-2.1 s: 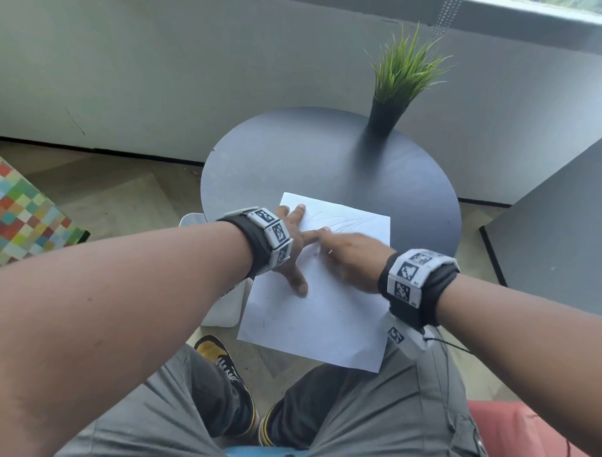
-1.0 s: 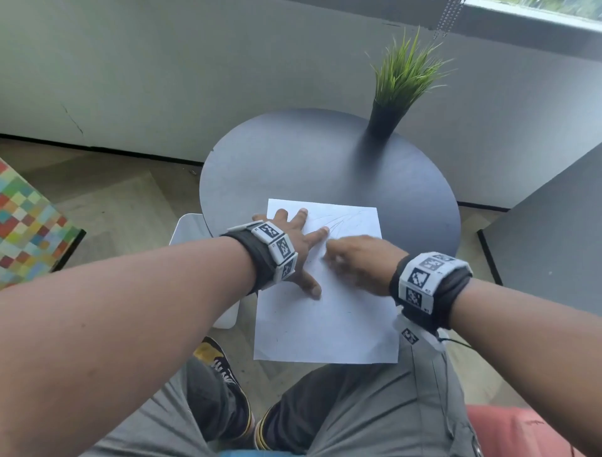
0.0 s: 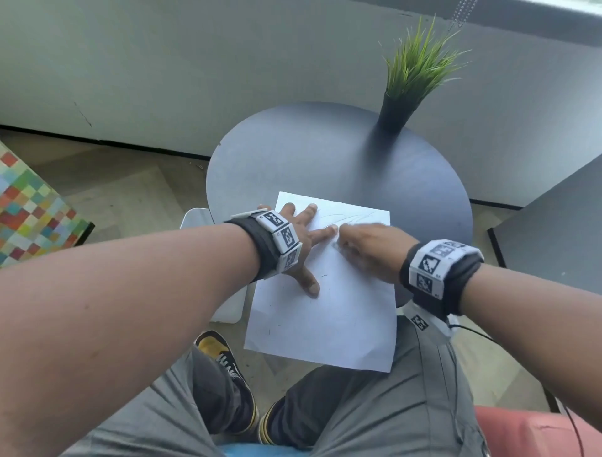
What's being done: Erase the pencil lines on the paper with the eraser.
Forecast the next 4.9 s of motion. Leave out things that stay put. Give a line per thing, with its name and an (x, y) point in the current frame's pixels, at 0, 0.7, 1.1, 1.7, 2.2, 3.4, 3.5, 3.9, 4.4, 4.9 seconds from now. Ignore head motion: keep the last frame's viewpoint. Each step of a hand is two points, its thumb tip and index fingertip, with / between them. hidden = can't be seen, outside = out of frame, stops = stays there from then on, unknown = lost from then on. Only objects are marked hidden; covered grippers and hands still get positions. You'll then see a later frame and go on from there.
white sheet of paper: (327, 279) (327, 277) (349, 274) (351, 280) stops
small white eraser: (337, 239) (344, 240) (348, 240) (308, 240) (309, 229) hidden hidden (325, 214) (327, 217) (329, 220)
left hand: (321, 293)/(336, 223) (318, 295)/(324, 216) (316, 276)/(300, 209) (309, 285)/(300, 213) (309, 286)/(301, 211) (305, 288)/(309, 209) (307, 288)/(309, 209) (307, 290)/(308, 213) (307, 288)/(309, 210) (308, 288)/(310, 209)
right hand: (346, 246)/(346, 243) (352, 240)/(352, 236) (352, 242)/(359, 244) (316, 248)/(317, 242) (319, 234)/(319, 231) (324, 245)/(316, 235) (323, 237)/(315, 229) (331, 213)/(336, 213) (321, 251)/(307, 233) (334, 221)/(341, 221)

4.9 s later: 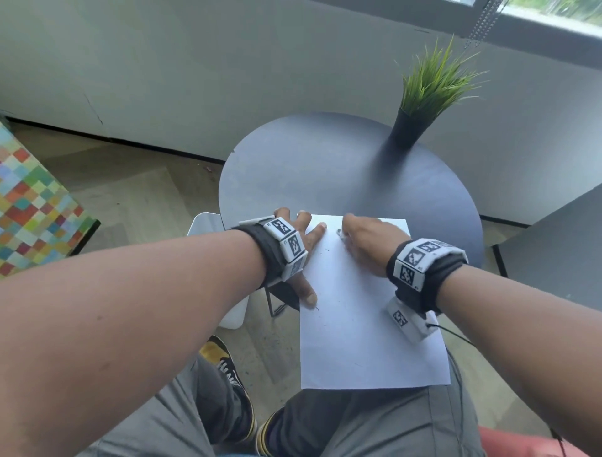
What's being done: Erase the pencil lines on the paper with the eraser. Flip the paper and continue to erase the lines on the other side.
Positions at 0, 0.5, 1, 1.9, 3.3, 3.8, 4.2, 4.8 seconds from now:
white sheet of paper: (363, 295) (363, 295) (363, 295) (362, 289) (379, 146) (330, 258) (330, 260) (343, 268)
small white eraser: (341, 234) (320, 260) (340, 234) hidden hidden (424, 248) (402, 233) (364, 229)
left hand: (318, 303)/(322, 221) (317, 303)/(323, 221) (317, 303)/(324, 222) (316, 236)/(325, 212) (304, 155)/(319, 123) (278, 227)/(295, 207) (304, 274)/(302, 223) (324, 280)/(313, 236)
right hand: (346, 235)/(353, 235) (340, 267)/(333, 261) (352, 242)/(349, 239) (397, 270)/(405, 250) (464, 141)/(469, 145) (417, 255)/(419, 242) (404, 237)/(405, 235) (364, 231)/(369, 230)

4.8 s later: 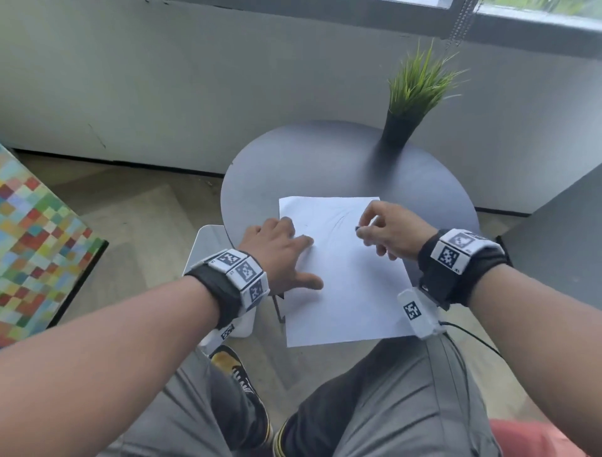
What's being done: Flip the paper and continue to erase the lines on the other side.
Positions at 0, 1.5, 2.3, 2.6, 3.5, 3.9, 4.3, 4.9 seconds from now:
white sheet of paper: (341, 267) (338, 268) (338, 269) (347, 290) (345, 300) stops
small white eraser: (359, 229) (327, 290) (349, 240) (353, 257) (329, 251) (335, 240) stops
left hand: (324, 280)/(312, 239) (327, 308)/(330, 231) (327, 309)/(329, 233) (324, 278)/(313, 224) (323, 309)/(321, 231) stops
right hand: (360, 231)/(365, 229) (335, 286)/(339, 283) (345, 237)/(357, 237) (351, 254)/(360, 257) (327, 247)/(337, 246) (333, 236)/(341, 236) stops

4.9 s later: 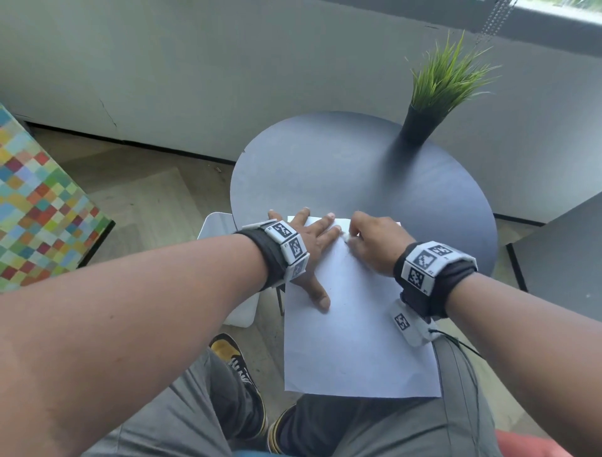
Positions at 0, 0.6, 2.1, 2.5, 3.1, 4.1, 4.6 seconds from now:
white sheet of paper: (354, 300) (354, 300) (353, 296) (369, 294) (373, 296) stops
small white eraser: (347, 237) (346, 245) (350, 258) (361, 254) (331, 232) (316, 249) (336, 228)
left hand: (331, 308)/(337, 225) (330, 308)/(341, 227) (345, 303)/(327, 222) (327, 275)/(320, 239) (319, 287)/(329, 215) stops
right hand: (348, 236)/(353, 234) (344, 244)/(353, 243) (346, 257)/(362, 253) (356, 252)/(364, 249) (329, 233)/(336, 230) (325, 249)/(324, 243) (337, 226)/(342, 223)

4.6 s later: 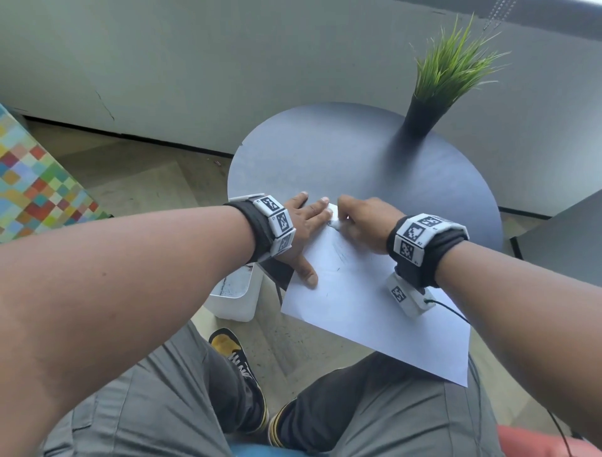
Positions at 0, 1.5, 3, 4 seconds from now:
small white eraser: (336, 223) (338, 235) (332, 253) (347, 242)
left hand: (318, 284)/(327, 208) (320, 292)/(332, 215) (318, 290)/(335, 214) (319, 292)/(343, 219)
right hand: (336, 222)/(342, 219) (336, 234)/(345, 228) (331, 251)/(343, 247) (345, 240)/(359, 237)

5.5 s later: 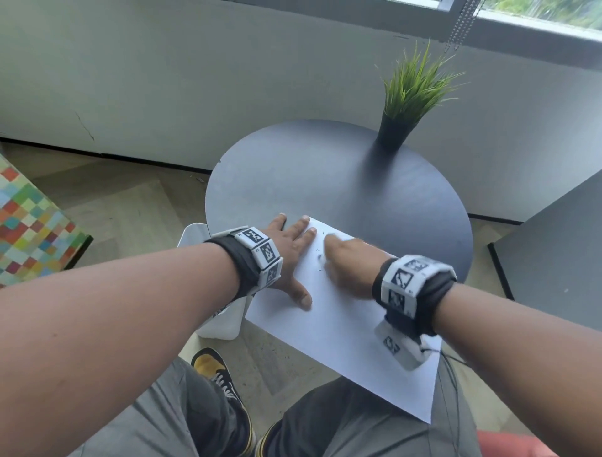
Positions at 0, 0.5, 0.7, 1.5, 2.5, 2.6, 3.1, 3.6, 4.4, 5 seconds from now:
white sheet of paper: (348, 314) (347, 313) (347, 313) (347, 313) (357, 317) (356, 317) (356, 317) (356, 317) (356, 317) (369, 316)
small white eraser: (322, 261) (320, 252) (318, 253) (314, 255) (320, 237) (317, 246) (319, 237) (304, 263) (295, 283) (321, 259)
left hand: (310, 306)/(312, 227) (312, 305)/(313, 227) (312, 306)/(313, 228) (311, 306)/(312, 228) (315, 295)/(305, 225) (316, 296)/(304, 224) (316, 295)/(304, 224) (316, 295)/(303, 224) (303, 307)/(306, 231) (308, 299)/(307, 229)
right hand: (327, 260)/(337, 255) (322, 253)/(330, 248) (316, 288)/(310, 280) (319, 258)/(320, 251) (322, 235)/(331, 236) (321, 247)/(327, 245) (319, 235)/(330, 235) (307, 262)/(315, 260) (305, 284)/(308, 278) (318, 258)/(330, 258)

